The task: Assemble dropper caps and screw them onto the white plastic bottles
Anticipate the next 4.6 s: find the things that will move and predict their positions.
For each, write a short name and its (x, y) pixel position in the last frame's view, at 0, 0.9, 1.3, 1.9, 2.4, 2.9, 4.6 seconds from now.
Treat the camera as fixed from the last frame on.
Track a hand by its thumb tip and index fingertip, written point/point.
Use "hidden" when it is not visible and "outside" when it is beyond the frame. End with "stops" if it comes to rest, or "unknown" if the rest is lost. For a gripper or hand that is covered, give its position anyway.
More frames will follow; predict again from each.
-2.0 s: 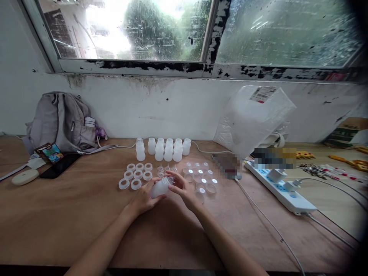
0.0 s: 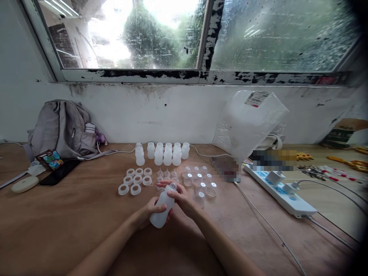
white plastic bottle: (162, 209) (171, 202) (166, 187) (157, 185) (158, 186) (160, 188) (168, 197)
screw ring with clear teat: (171, 189) (177, 194) (174, 184) (165, 181) (165, 181) (168, 186) (176, 193)
clear dome cap: (200, 199) (200, 199) (200, 199) (184, 198) (177, 195) (183, 181) (181, 193)
left hand: (168, 207)/(174, 206) (175, 211)/(173, 194) (167, 193)/(166, 180) (161, 190)/(158, 176) (161, 191)/(159, 178) (160, 192)/(162, 181) (173, 202)/(170, 188)
right hand: (168, 192)/(162, 184) (169, 194)/(172, 192) (184, 192)/(186, 183) (185, 193)/(185, 191) (174, 187)/(176, 192) (189, 172)/(188, 181) (184, 182)/(179, 192)

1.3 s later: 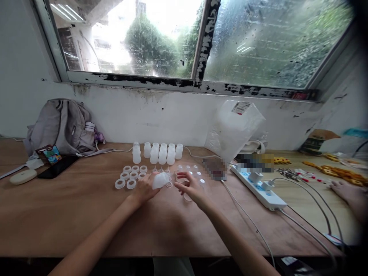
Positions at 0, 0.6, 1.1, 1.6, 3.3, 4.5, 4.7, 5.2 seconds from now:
white plastic bottle: (160, 180) (152, 179) (153, 180) (154, 183) (162, 191) (149, 158) (144, 156) (144, 155)
screw ring with clear teat: (167, 177) (159, 174) (160, 176) (162, 180) (168, 187) (155, 152) (148, 148) (145, 146)
clear dome cap: (187, 195) (176, 191) (169, 188) (175, 175) (173, 186) (159, 148) (151, 146) (146, 143)
left hand: (161, 185)/(160, 174) (155, 183)/(153, 171) (155, 184)/(154, 173) (155, 186)/(157, 175) (165, 194)/(164, 182) (140, 168)/(141, 162) (136, 166)/(136, 163) (139, 172)/(140, 173)
right hand: (175, 183)/(177, 176) (176, 186)/(177, 185) (167, 181)/(169, 186) (181, 168)/(180, 175) (176, 177)/(172, 185) (158, 151)/(158, 144) (147, 147)/(146, 142) (144, 147)/(146, 142)

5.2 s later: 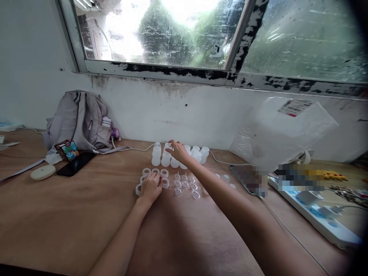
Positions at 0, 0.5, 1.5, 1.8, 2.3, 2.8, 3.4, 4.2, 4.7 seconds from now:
white screw ring: hidden hidden hidden (181, 194) (190, 196) (193, 198) (192, 199) (191, 201) (191, 203)
clear silicone teat: (195, 194) (195, 194) (195, 193) (195, 194) (190, 197) (191, 198) (189, 197) (188, 199) (189, 200)
left hand: (161, 179)/(163, 179) (161, 180)/(163, 180) (168, 186)/(163, 182) (185, 194)/(181, 184) (194, 202)/(192, 190) (192, 201)/(190, 194) (189, 198)/(191, 194) (189, 195)/(189, 197) (190, 198)/(188, 201)
right hand: (166, 149)/(168, 144) (169, 149)/(170, 142) (197, 194)/(195, 191) (196, 195)/(196, 191) (195, 205)/(192, 190) (194, 199)/(189, 194) (194, 197)/(189, 194) (191, 195)/(186, 195) (191, 197)/(188, 199)

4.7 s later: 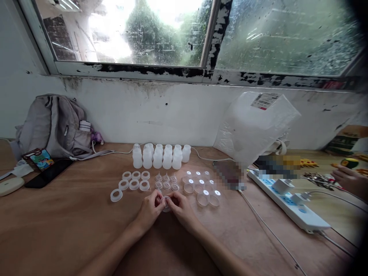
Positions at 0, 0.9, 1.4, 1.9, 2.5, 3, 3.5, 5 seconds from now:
white screw ring: (166, 204) (165, 197) (165, 198) (166, 203) (166, 198) (165, 200) (159, 204) (170, 194)
clear silicone teat: (166, 202) (165, 195) (165, 197) (166, 201) (166, 196) (167, 198) (164, 203) (174, 192)
left hand: (166, 199)/(164, 202) (163, 201)/(164, 195) (162, 203)/(163, 197) (164, 198)/(164, 199) (162, 202)/(164, 199) (161, 200)/(165, 194) (164, 208)/(164, 198) (155, 150)/(152, 144)
right hand: (166, 198)/(165, 201) (165, 200)/(165, 195) (166, 202)/(165, 196) (166, 198)/(167, 202) (168, 205)/(166, 196) (171, 193)/(172, 194) (168, 198)/(170, 201) (177, 189)/(179, 195)

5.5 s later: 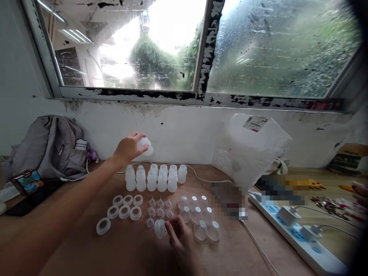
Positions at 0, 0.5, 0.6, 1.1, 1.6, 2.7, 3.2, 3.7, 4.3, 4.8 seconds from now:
white screw ring: (160, 228) (164, 224) (164, 225) (163, 226) (167, 216) (162, 230) (161, 232) (159, 232) (162, 237) (156, 232)
clear silicone teat: (165, 226) (168, 221) (168, 222) (167, 223) (172, 217) (167, 229) (166, 230) (164, 230) (165, 234) (159, 229)
white plastic bottle: (145, 146) (144, 238) (144, 239) (147, 246) (149, 244) (148, 238) (148, 239) (147, 242) (154, 267) (150, 243)
left hand: (147, 145)/(145, 138) (143, 230)/(142, 214) (143, 232)/(142, 215) (148, 242)/(147, 224) (158, 258)/(149, 219) (153, 247)/(152, 226) (153, 250)/(153, 228) (152, 252)/(152, 229) outside/(169, 265) (153, 252)/(151, 234)
right hand: (166, 222)/(169, 228) (171, 219)/(171, 222) (170, 219)/(171, 222) (169, 221)/(170, 222) (177, 215)/(176, 214) (170, 220)/(172, 227) (169, 221)/(177, 234) (160, 238)/(158, 219) (154, 238)/(157, 239) (161, 241)/(160, 226)

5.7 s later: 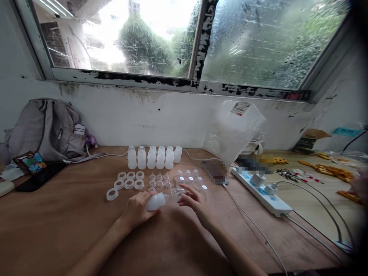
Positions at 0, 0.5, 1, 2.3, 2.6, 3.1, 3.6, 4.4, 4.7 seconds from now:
white screw ring: (162, 199) (165, 202) (164, 203) (155, 130) (145, 144) stops
clear silicone teat: (166, 197) (170, 200) (170, 202) (159, 130) hidden hidden hidden hidden hidden
white plastic bottle: (154, 202) (156, 205) (155, 205) (148, 133) (143, 149) stops
clear dome cap: (177, 192) (171, 200) (170, 202) (159, 129) (146, 141) stops
white screw ring: (139, 184) (139, 184) (139, 184) (139, 184) (139, 184) (139, 184) (139, 184) (144, 190) (148, 195)
left hand: (158, 210)/(157, 194) (159, 212)/(158, 196) (158, 213)/(158, 197) (138, 186)/(140, 180) (137, 184)/(138, 178) (139, 187)/(141, 182) (138, 188)/(141, 184) (147, 193)/(145, 185) (152, 199)/(151, 190)
right hand: (183, 193)/(180, 185) (173, 201)/(171, 195) (171, 204)/(172, 200) (157, 131)/(159, 126) (146, 141)/(144, 138) (144, 146)/(143, 142) (148, 146)/(143, 141) (154, 193)/(152, 189) (152, 202)/(152, 195)

